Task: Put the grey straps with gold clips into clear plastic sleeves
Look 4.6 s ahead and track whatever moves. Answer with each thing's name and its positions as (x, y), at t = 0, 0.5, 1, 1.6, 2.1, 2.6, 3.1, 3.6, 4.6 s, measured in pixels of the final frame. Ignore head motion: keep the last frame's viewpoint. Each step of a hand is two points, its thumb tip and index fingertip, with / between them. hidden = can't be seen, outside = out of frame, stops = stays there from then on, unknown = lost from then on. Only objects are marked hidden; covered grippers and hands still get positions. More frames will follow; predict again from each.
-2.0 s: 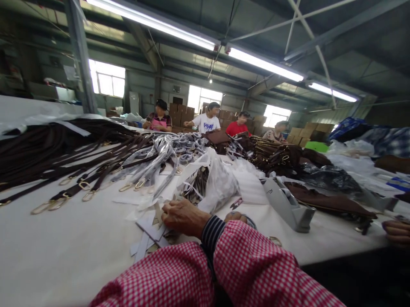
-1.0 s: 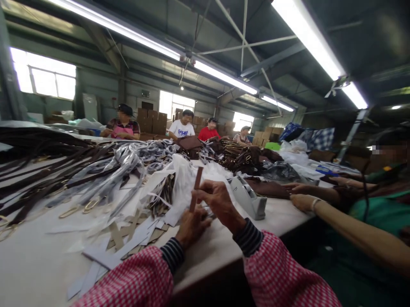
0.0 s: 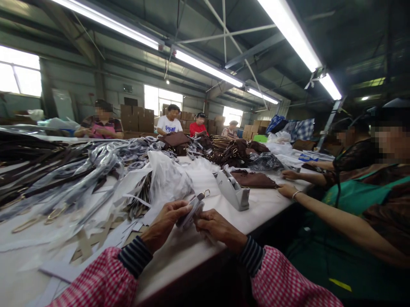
coiled grey strap with gold clips: (191, 211) (192, 212) (197, 218) (195, 215) (194, 219) (197, 223) (192, 222) (193, 215) (199, 214)
narrow cardboard strip: (204, 228) (204, 229) (199, 225) hidden hidden hidden hidden (195, 216) (201, 218)
left hand: (194, 205)/(195, 212) (196, 205)/(195, 214) (202, 226)/(200, 232) (195, 216)/(196, 213) (196, 230)/(197, 226) (195, 231)/(201, 224) (199, 229)/(199, 226) (193, 214)/(193, 220) (201, 221)/(199, 227)
right hand: (197, 226)/(199, 232) (208, 231)/(200, 222) (200, 229)/(198, 233) (195, 226)/(194, 220) (192, 223)/(197, 222) (195, 223)/(195, 224) (196, 230)/(191, 228) (196, 218)/(195, 217) (244, 185)/(245, 190)

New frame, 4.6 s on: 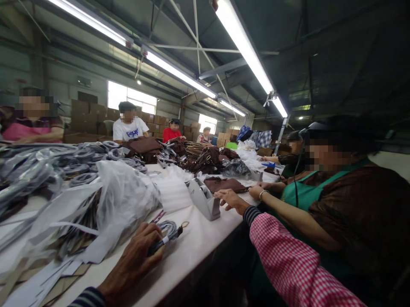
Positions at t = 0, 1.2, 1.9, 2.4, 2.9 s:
coiled grey strap with gold clips: (165, 235) (155, 226) (152, 229) (155, 227) (160, 225)
narrow cardboard strip: (166, 240) (157, 226) (154, 229) (155, 226) (160, 225)
piece of clear tape: hidden (194, 220) (157, 231) hidden hidden
left hand: (166, 243)/(163, 251) (156, 229)/(154, 237) (154, 229)/(154, 236) (151, 224)/(151, 236) (160, 228)/(156, 238)
right hand: (215, 194)/(215, 199) (195, 220)/(200, 225) (155, 230)/(165, 235) (152, 232)/(158, 235) (151, 231)/(156, 232)

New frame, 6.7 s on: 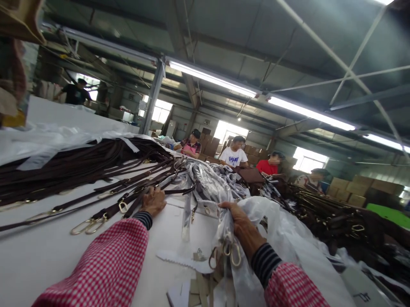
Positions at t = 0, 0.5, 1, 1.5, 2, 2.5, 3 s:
bunch of grey straps in clear sleeves: (221, 209) (200, 213) (212, 208) outside hidden outside outside
right hand: (218, 203)/(220, 202) (192, 218)/(193, 217) (203, 200)/(204, 197) outside unknown

